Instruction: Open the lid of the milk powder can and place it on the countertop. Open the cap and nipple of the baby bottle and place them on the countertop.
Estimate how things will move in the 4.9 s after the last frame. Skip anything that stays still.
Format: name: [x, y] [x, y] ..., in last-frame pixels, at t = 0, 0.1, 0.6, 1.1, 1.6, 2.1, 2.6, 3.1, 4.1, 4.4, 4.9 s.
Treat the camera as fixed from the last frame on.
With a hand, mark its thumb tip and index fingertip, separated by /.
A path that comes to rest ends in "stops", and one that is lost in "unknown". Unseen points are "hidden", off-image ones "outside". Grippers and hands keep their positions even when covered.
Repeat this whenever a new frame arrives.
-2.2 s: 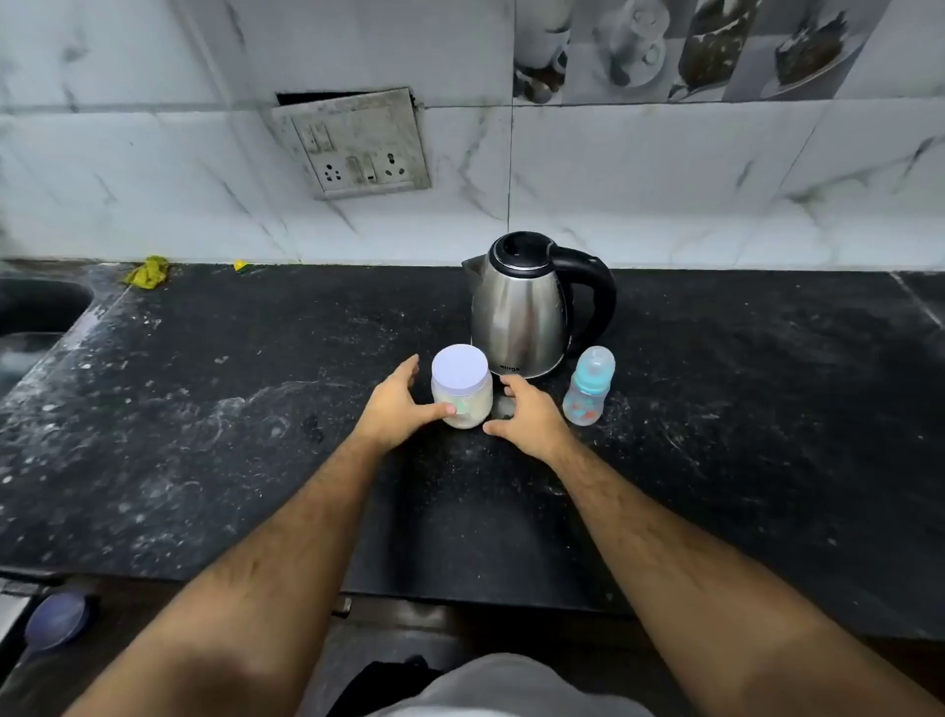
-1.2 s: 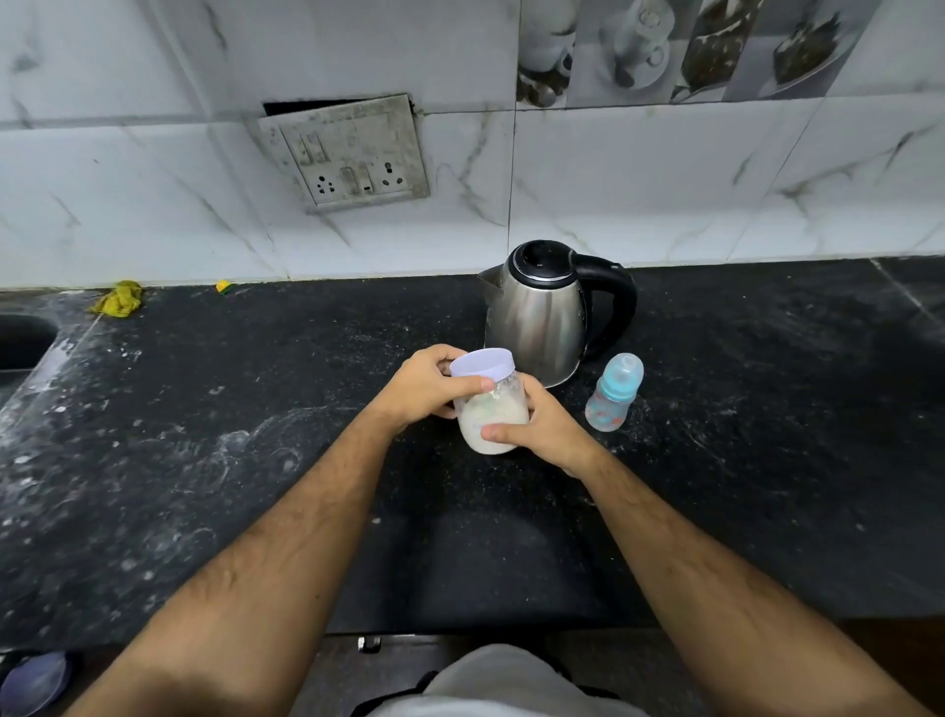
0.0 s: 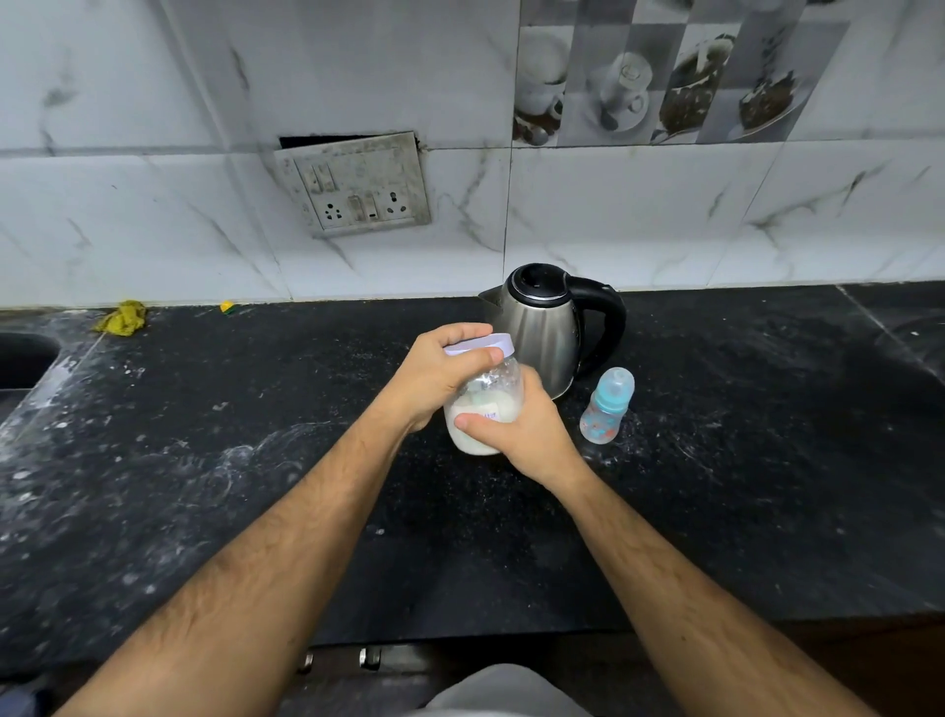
clear milk powder jar: [484, 405] [484, 409] [483, 409] [483, 408] [483, 407] [477, 413] [463, 427] [479, 434] [478, 449] [466, 453] [450, 446]
lavender jar lid: [481, 346] [480, 350] [477, 354] [478, 353] [478, 354] [469, 361] [456, 372] [405, 404] [390, 460] stops
small mint measuring scoop: hidden hidden hidden hidden hidden hidden hidden [481, 407] [480, 428] [468, 436] [448, 432]
left hand: [500, 355]/[494, 334] [500, 357]/[489, 339] [494, 365]/[475, 334] [490, 371]/[472, 326] [482, 376]/[455, 321] [462, 386]/[438, 328] [486, 390]/[459, 340] [388, 369]/[406, 395] [368, 452]/[373, 466] [367, 453]/[360, 460] [361, 464]/[358, 471]
right hand: [456, 420]/[489, 373] [457, 424]/[493, 375] [480, 426]/[495, 385] [476, 428]/[492, 379] [475, 427]/[495, 379] [466, 435]/[489, 380] [450, 456]/[471, 393] [466, 466]/[490, 408] [465, 486]/[491, 431] [457, 492]/[477, 434] [446, 488]/[460, 429]

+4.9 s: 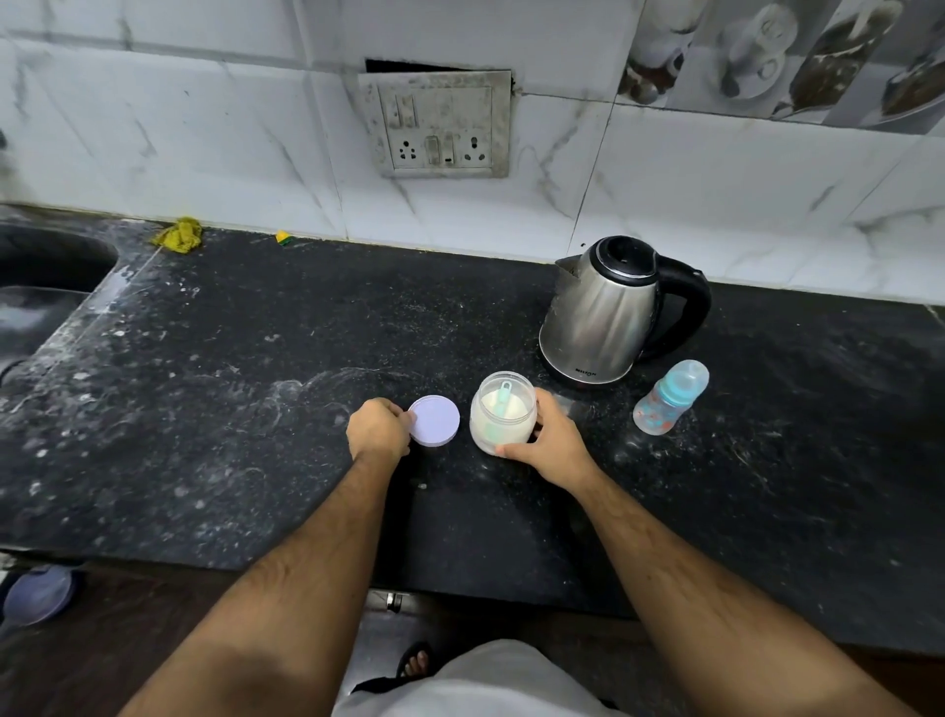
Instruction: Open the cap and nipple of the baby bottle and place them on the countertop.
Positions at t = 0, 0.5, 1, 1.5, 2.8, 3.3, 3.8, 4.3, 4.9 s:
clear baby bottle: [659, 411] [659, 411] [659, 411] [663, 412] [702, 450] [712, 461] [722, 457] [717, 458] [694, 478]
clear bottle cap: [688, 375] [688, 375] [688, 375] [688, 376] [728, 390] [723, 384] [643, 416] [636, 419] hidden
bottle nipple with blue ring: [676, 390] [676, 390] [676, 390] [679, 393] [724, 419] [723, 432] [747, 427] [739, 427] [712, 431]
left hand: [408, 417]/[405, 424] [430, 427]/[432, 429] [562, 467]/[562, 462] [643, 420]/[632, 392] [746, 396]/[715, 380] [730, 381]/[697, 364] [648, 432]/[632, 401] [646, 440]/[618, 392] [693, 442]/[684, 415]
right hand: [496, 455]/[515, 398] [516, 462]/[557, 389] [638, 454]/[641, 453] [655, 429]/[682, 393] [681, 445]/[698, 425] [690, 463]/[713, 437] [706, 457]/[728, 434] [702, 457]/[722, 431] [685, 473]/[680, 451]

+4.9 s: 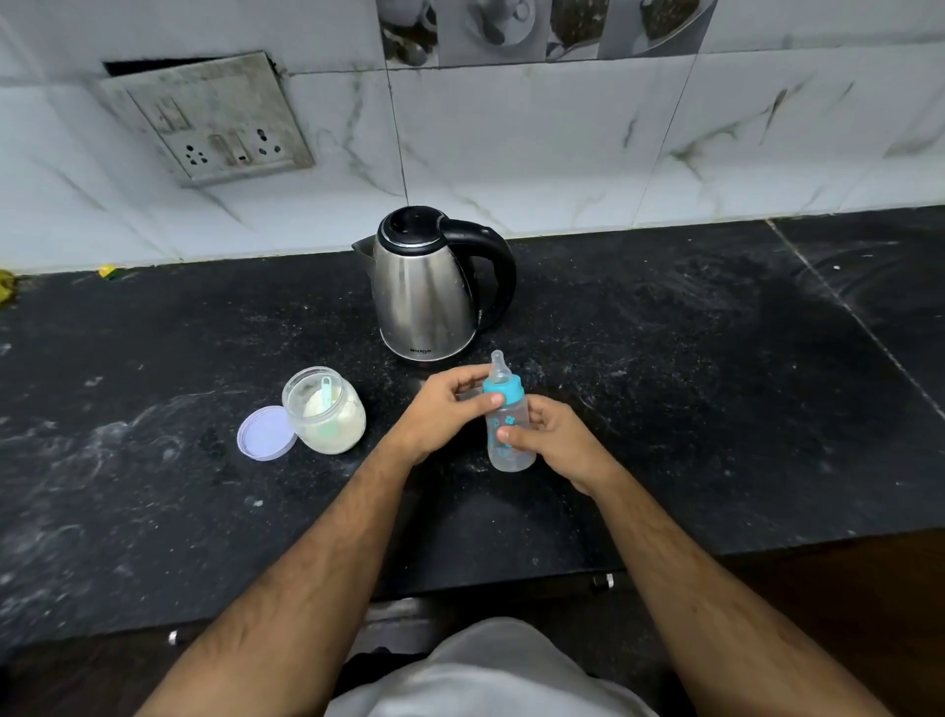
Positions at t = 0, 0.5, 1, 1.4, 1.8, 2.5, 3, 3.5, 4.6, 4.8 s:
clear baby bottle: [509, 436] [504, 443] [516, 410] [509, 426] [497, 422] [497, 418] [503, 426] [528, 413] [479, 435] [437, 445]
bottle nipple with blue ring: [503, 387] [493, 394] [498, 368] [499, 374] [482, 369] [478, 366] [485, 375] [434, 398] [432, 409] [432, 409]
left hand: [499, 401]/[498, 376] [501, 401]/[506, 375] [515, 372]/[514, 368] [497, 378]/[510, 366] [511, 372]/[493, 350] [510, 368]/[492, 340] [500, 392]/[497, 374] [451, 418]/[436, 389] [426, 460]/[425, 433] [404, 465]/[410, 441]
right hand: [498, 434]/[495, 412] [492, 438]/[487, 419] [498, 413]/[512, 390] [495, 422]/[491, 402] [479, 421]/[485, 399] [477, 418]/[484, 394] [485, 431]/[493, 402] [513, 429]/[529, 399] [471, 454]/[479, 410] [434, 467]/[436, 426]

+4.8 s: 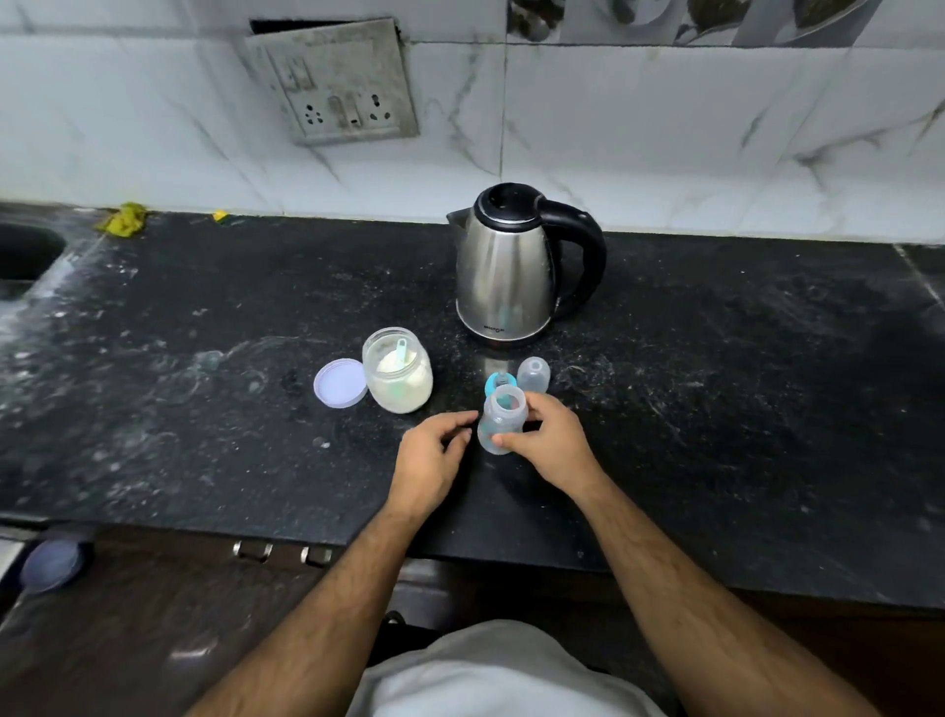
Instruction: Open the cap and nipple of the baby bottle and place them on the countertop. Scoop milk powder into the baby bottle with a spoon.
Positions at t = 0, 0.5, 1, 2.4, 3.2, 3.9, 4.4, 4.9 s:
clear baby bottle: [502, 421] [459, 414] stops
small mint measuring scoop: [402, 352] [402, 352] [402, 352] hidden hidden hidden hidden [427, 348]
left hand: [466, 435]/[474, 413] [432, 448]/[443, 413] [389, 428]/[384, 411] [417, 393]/[405, 325] [413, 388]/[403, 323] [396, 389]/[413, 340] [395, 389]/[416, 334] [400, 394]/[414, 328]
right hand: [495, 442]/[502, 403] [455, 435]/[462, 398] [497, 408]/[489, 384] [419, 347]/[421, 349] [417, 336]/[419, 337] [414, 340]/[411, 337] [437, 351]/[435, 354] [430, 346]/[430, 350]

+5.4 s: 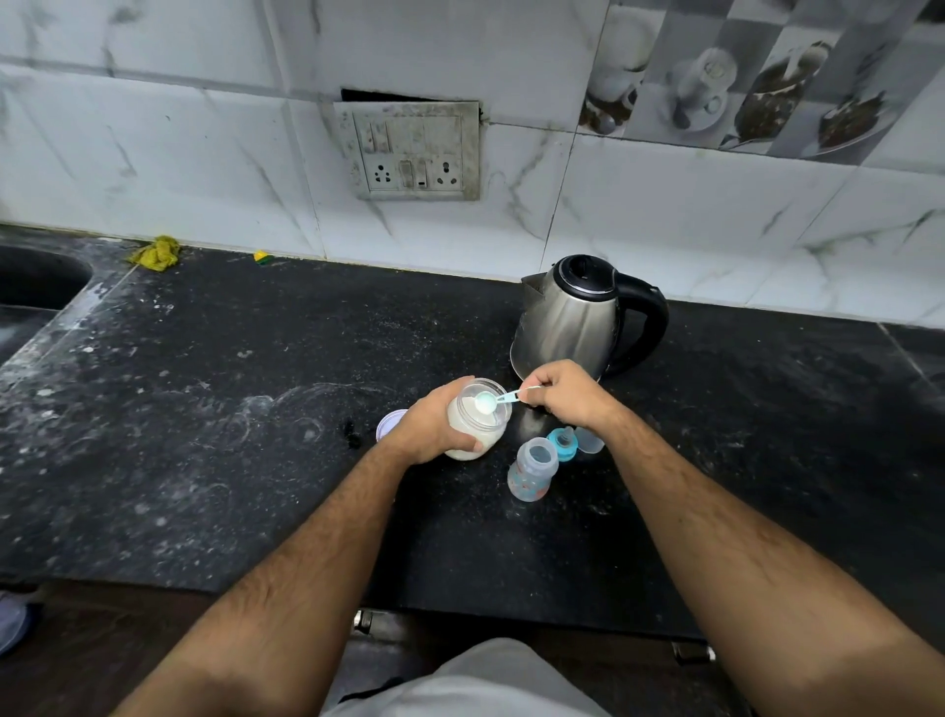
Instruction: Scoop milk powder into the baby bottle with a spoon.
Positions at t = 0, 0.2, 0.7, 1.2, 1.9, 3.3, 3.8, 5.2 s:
small mint measuring scoop: [499, 399] [499, 398] [510, 391] [547, 415] [561, 450] [566, 451] [564, 446] hidden
left hand: [478, 449]/[481, 385] [480, 449]/[476, 387] [477, 452]/[467, 394] [476, 467]/[441, 419] [543, 496]/[518, 436] [543, 486]/[533, 444] [537, 490]/[513, 442] [454, 445]/[438, 410]
right hand: [522, 397]/[521, 402] [524, 398]/[524, 402] [536, 394]/[533, 400] [577, 423]/[572, 427] [588, 451]/[583, 457] [586, 466]/[583, 458] [589, 456]/[584, 454] [481, 400]/[474, 401]

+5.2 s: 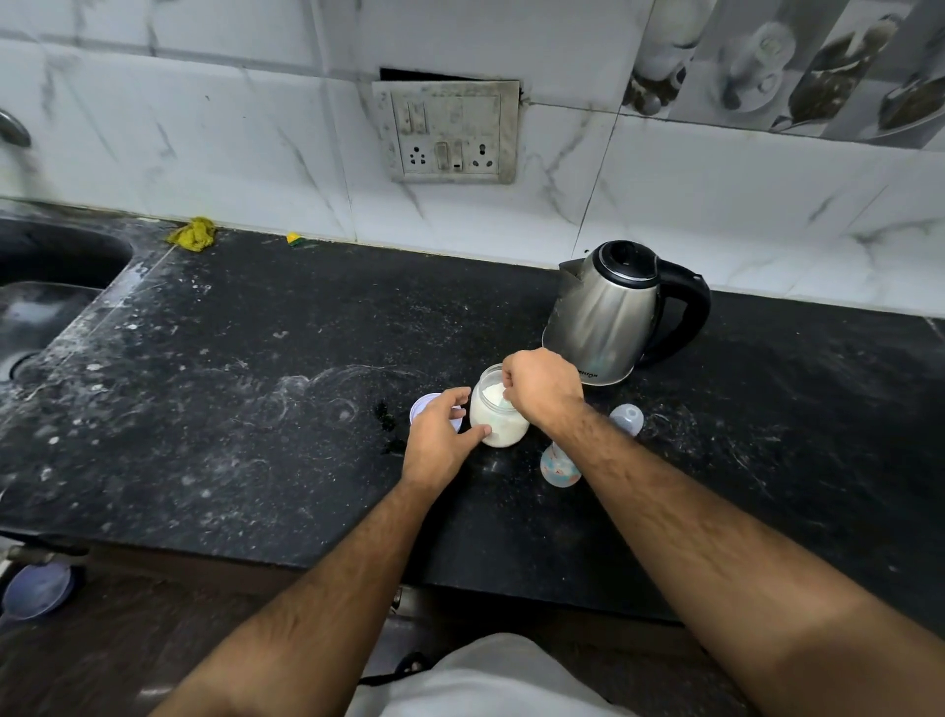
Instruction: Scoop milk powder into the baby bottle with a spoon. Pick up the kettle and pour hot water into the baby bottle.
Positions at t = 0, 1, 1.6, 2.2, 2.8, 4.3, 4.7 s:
clear milk powder jar: [498, 409] [479, 398] stops
steel electric kettle: [608, 313] [608, 313] [608, 313] [608, 313] [609, 317] [724, 352] [721, 458]
left hand: [489, 430]/[473, 395] [463, 419]/[458, 390] [522, 473]/[511, 441] [585, 484]/[564, 430] [585, 476]/[570, 435] [579, 484]/[567, 444] [578, 505]/[568, 463]
right hand: [516, 386]/[510, 387] [522, 401]/[510, 397] [616, 384]/[597, 379] [674, 343]/[708, 308] [666, 318]/[677, 299] [804, 360]/[828, 355] [811, 457]/[827, 449]

